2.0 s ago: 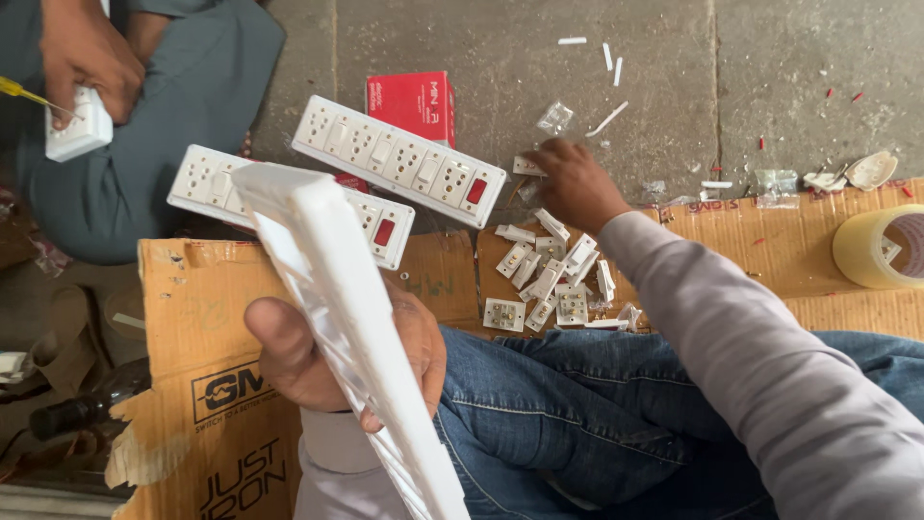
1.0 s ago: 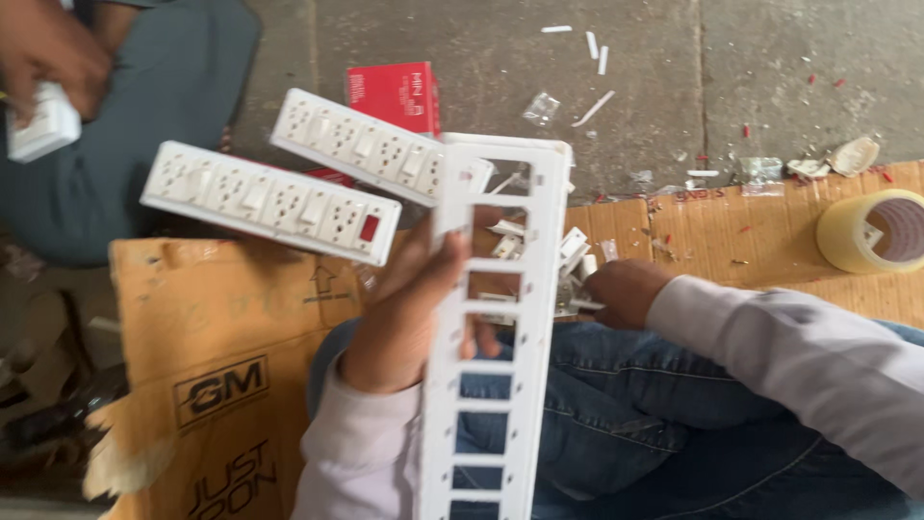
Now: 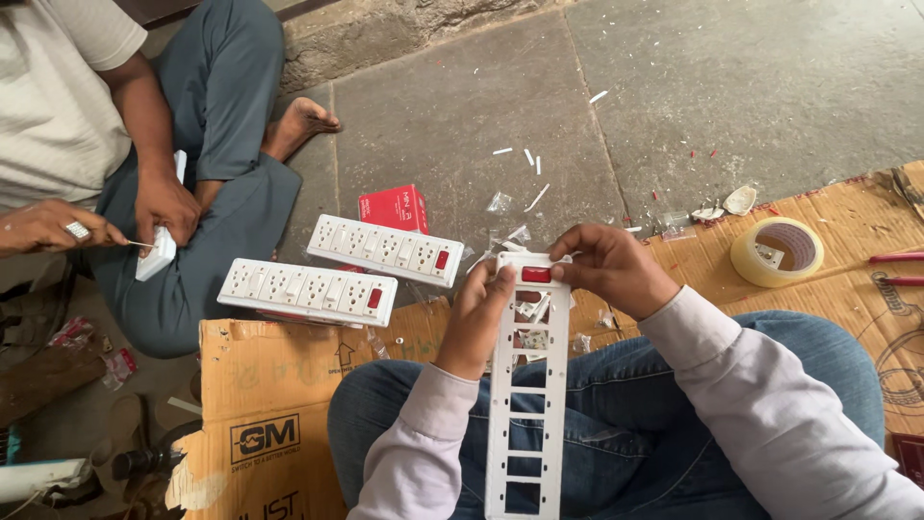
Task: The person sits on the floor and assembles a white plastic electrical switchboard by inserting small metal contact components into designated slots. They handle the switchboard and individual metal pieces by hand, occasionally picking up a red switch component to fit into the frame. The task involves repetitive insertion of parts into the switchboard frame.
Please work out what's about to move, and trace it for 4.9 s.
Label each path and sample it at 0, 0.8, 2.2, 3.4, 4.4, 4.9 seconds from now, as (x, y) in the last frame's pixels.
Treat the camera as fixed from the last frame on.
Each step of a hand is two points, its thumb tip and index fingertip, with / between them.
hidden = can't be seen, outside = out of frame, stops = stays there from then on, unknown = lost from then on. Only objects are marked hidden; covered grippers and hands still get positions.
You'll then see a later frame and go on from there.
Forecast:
white switchboard frame: (528, 390) (480, 361) (508, 368) (488, 355) (482, 346) (478, 318)
red indicator switch module: (536, 273) (492, 246) (541, 263) (506, 243) (496, 238) (489, 222)
left hand: (510, 268)/(527, 268) (471, 241)/(487, 247) (526, 257)/(527, 250) (488, 249)/(498, 231) (481, 243)/(486, 223) (472, 230)/(474, 205)
right hand: (559, 267)/(554, 255) (690, 276)/(695, 268) (572, 272)/(576, 253) (670, 311)/(672, 306) (588, 298)/(585, 298) (581, 276)/(575, 271)

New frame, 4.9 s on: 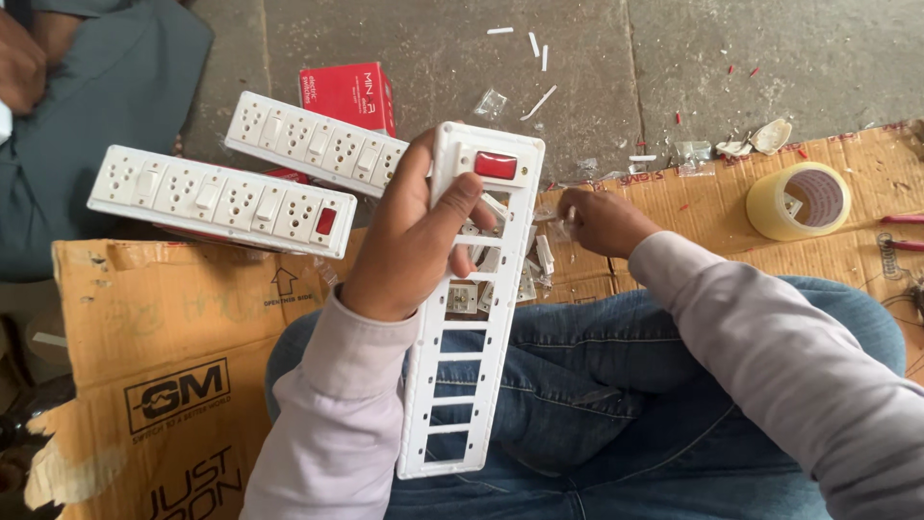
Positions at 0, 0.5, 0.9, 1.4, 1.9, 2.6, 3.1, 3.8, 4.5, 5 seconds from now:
white switchboard frame: (469, 300) (465, 274) (467, 276) (465, 288) (459, 296) (451, 295) (490, 326) (555, 351) (558, 339) (540, 318)
red indicator switch module: (495, 165) (485, 151) (488, 152) (485, 157) (480, 161) (464, 156) (511, 184) (606, 235) (611, 242) (577, 206)
left hand: (473, 177)/(473, 134) (462, 158)/(460, 116) (467, 162)/(461, 117) (462, 166)/(468, 135) (457, 170)/(464, 136) (441, 164)/(446, 136) (488, 192)/(495, 179) (588, 234)/(593, 219) (592, 240)/(588, 212) (556, 207)/(563, 189)
right hand: (572, 224)/(565, 216) (557, 283)/(586, 282) (558, 247)/(568, 244) (638, 209)/(635, 212) (631, 221)/(640, 212) (655, 169)/(661, 171) (806, 95)/(793, 96) (685, 158)/(677, 158) (651, 169)/(683, 155) (653, 169)/(680, 151)

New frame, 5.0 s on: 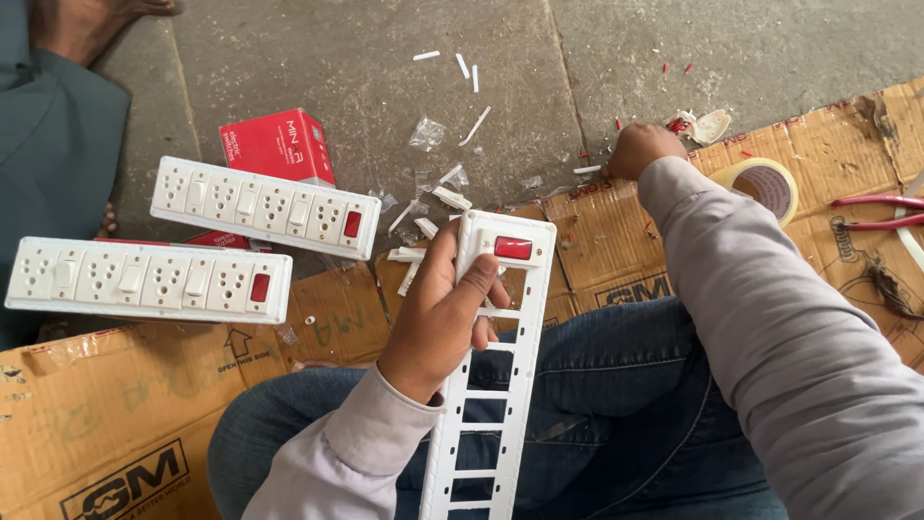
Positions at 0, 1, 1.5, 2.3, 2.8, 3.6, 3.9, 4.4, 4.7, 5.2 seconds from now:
white switchboard frame: (488, 373) (479, 368) (459, 353) (449, 361) (478, 381) (483, 392) (464, 441) (476, 496) stops
red indicator switch module: (513, 248) (497, 233) (464, 212) (471, 215) (525, 245) (539, 263) (483, 294) (441, 348) (449, 345) (448, 342)
left hand: (489, 255)/(497, 229) (471, 240)/(482, 214) (437, 222)/(449, 195) (443, 224)/(457, 200) (504, 258)/(502, 211) (528, 282)/(526, 227) (472, 314)/(467, 260) (522, 414)/(374, 332) (524, 423)/(411, 331) (515, 410)/(402, 329)
right hand: (606, 173)/(631, 151) (603, 85)/(602, 118) (614, 151)/(621, 148) (599, 182)/(599, 189) (588, 171)/(580, 170) (521, 258)/(521, 220) (534, 233)/(527, 226) (520, 291)/(519, 286) stops

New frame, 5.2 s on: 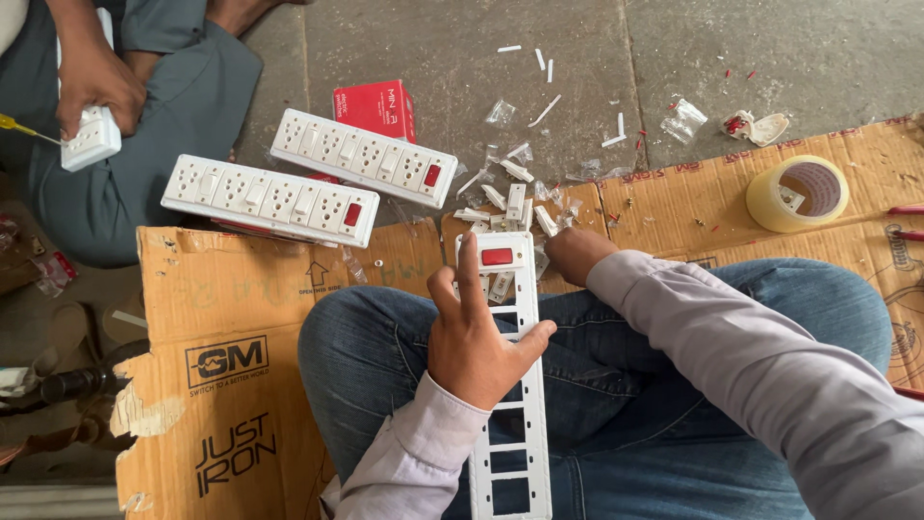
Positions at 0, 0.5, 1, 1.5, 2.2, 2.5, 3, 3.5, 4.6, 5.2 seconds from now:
white switchboard frame: (508, 383) (516, 378) (526, 374) (465, 347) (482, 347) (479, 343) (517, 340) (514, 331) (499, 348) (504, 355)
red indicator switch module: (497, 257) (519, 253) (520, 248) (535, 229) (533, 225) (532, 223) hidden hidden (565, 256) (563, 259)
small brass fastener: hidden hidden (567, 236) (578, 214) (544, 233) (544, 232) hidden hidden (572, 263) (571, 266)
left hand: (546, 330)/(461, 235) (570, 335)/(480, 234) (564, 334)/(547, 246) (481, 298)/(524, 222) (481, 292)/(512, 209) (482, 293)/(513, 210) (521, 312)/(533, 239) (513, 325)/(537, 245) (501, 310)/(545, 241) (517, 314)/(551, 242)
right hand: (562, 263)/(562, 261) (561, 221)/(559, 233) (577, 229)/(573, 237) (589, 213)/(585, 221) (557, 240)/(556, 235) (559, 239)/(558, 234) (589, 255)/(595, 245) (601, 270)/(608, 252) (581, 251)/(576, 241) (579, 248)/(573, 237)

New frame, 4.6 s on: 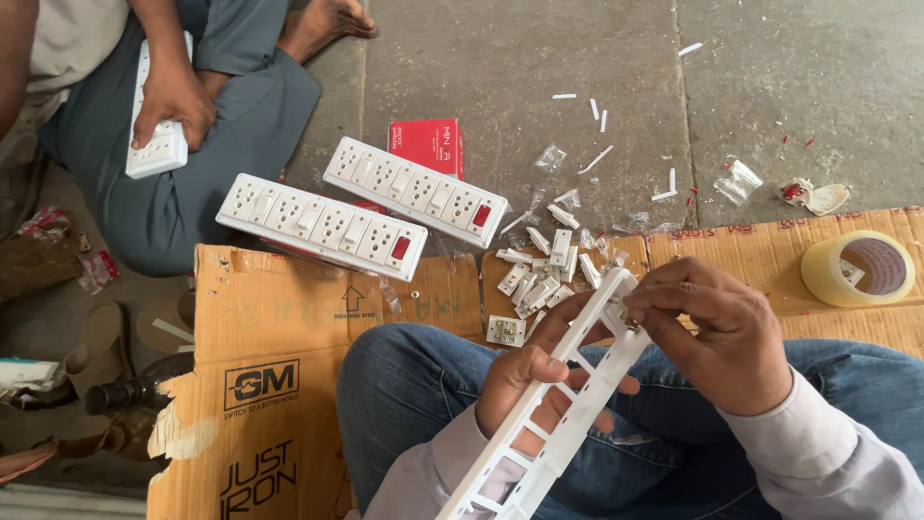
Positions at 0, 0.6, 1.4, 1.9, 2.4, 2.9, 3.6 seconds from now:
left hand: (553, 368)/(598, 293) (568, 372)/(603, 294) (570, 371)/(601, 295) (566, 366)/(598, 290) (570, 370)/(600, 293) (570, 373)/(600, 294) (530, 370)/(589, 297)
right hand: (641, 311)/(637, 300) (636, 306)/(632, 294) (667, 294)/(630, 293) (665, 283)/(624, 292) (647, 288)/(618, 301) (648, 285)/(617, 299) (656, 342)/(647, 322)

